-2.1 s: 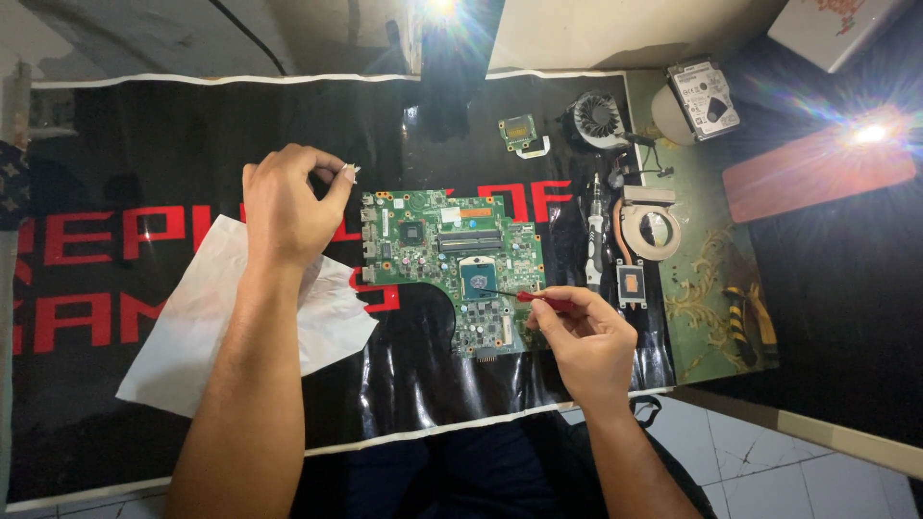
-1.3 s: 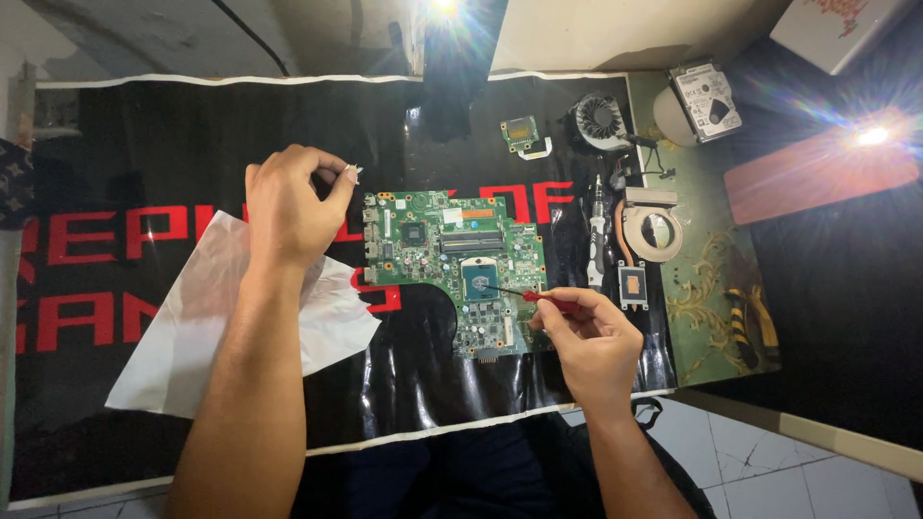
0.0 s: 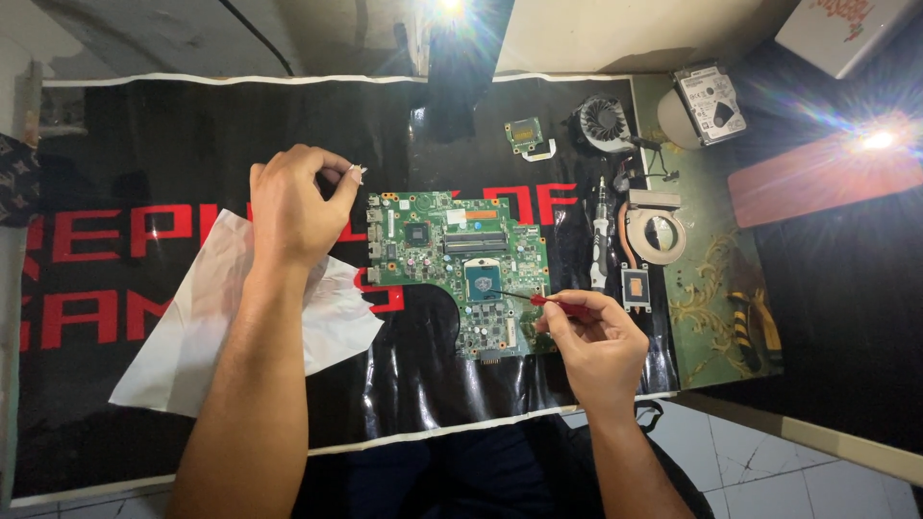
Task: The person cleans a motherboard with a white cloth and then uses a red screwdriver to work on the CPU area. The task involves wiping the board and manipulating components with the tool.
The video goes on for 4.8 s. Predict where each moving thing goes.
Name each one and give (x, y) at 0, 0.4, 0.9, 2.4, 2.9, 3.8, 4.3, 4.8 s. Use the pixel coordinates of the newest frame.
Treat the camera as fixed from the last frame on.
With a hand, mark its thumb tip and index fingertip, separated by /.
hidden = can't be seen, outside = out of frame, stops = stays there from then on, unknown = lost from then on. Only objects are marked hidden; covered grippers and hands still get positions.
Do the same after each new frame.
red screwdriver: (542, 300) (541, 299) (539, 296) (557, 258) (551, 263) (546, 266) stops
right hand: (542, 307)/(554, 295) (540, 306)/(553, 294) (541, 301)/(553, 291) (565, 262)/(576, 238) (555, 264)/(583, 223) (549, 263)/(572, 224) (546, 264)/(566, 227) (546, 263)/(565, 230)

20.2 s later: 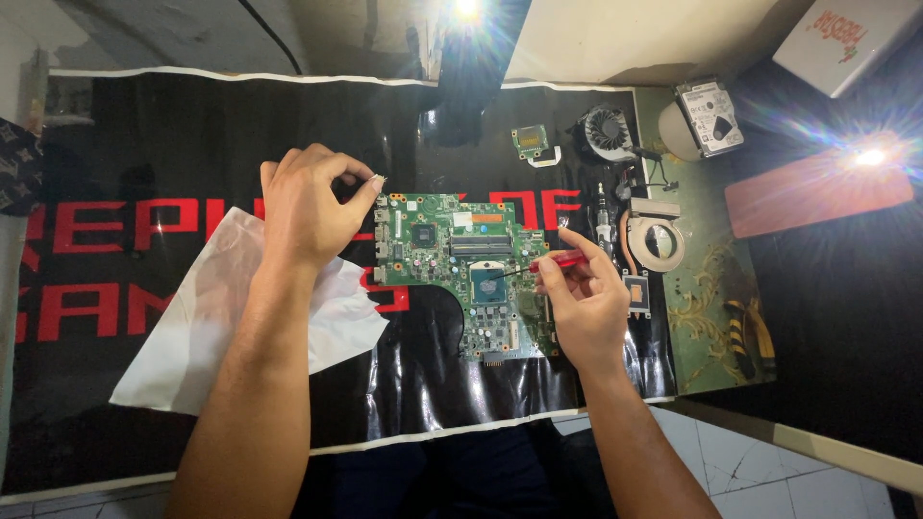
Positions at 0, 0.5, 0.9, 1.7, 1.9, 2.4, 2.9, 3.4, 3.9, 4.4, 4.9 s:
red screwdriver: (542, 265) (543, 268) (548, 268) (541, 270) (551, 284) (491, 340) stops
right hand: (545, 264)/(563, 232) (546, 266)/(564, 233) (547, 266)/(566, 233) (541, 270)/(565, 235) (549, 291)/(575, 263) (484, 352)/(495, 358) (483, 348)/(490, 354) (479, 347)/(488, 351) (480, 346)/(490, 353) (480, 346)/(489, 351) (485, 348)/(496, 354)

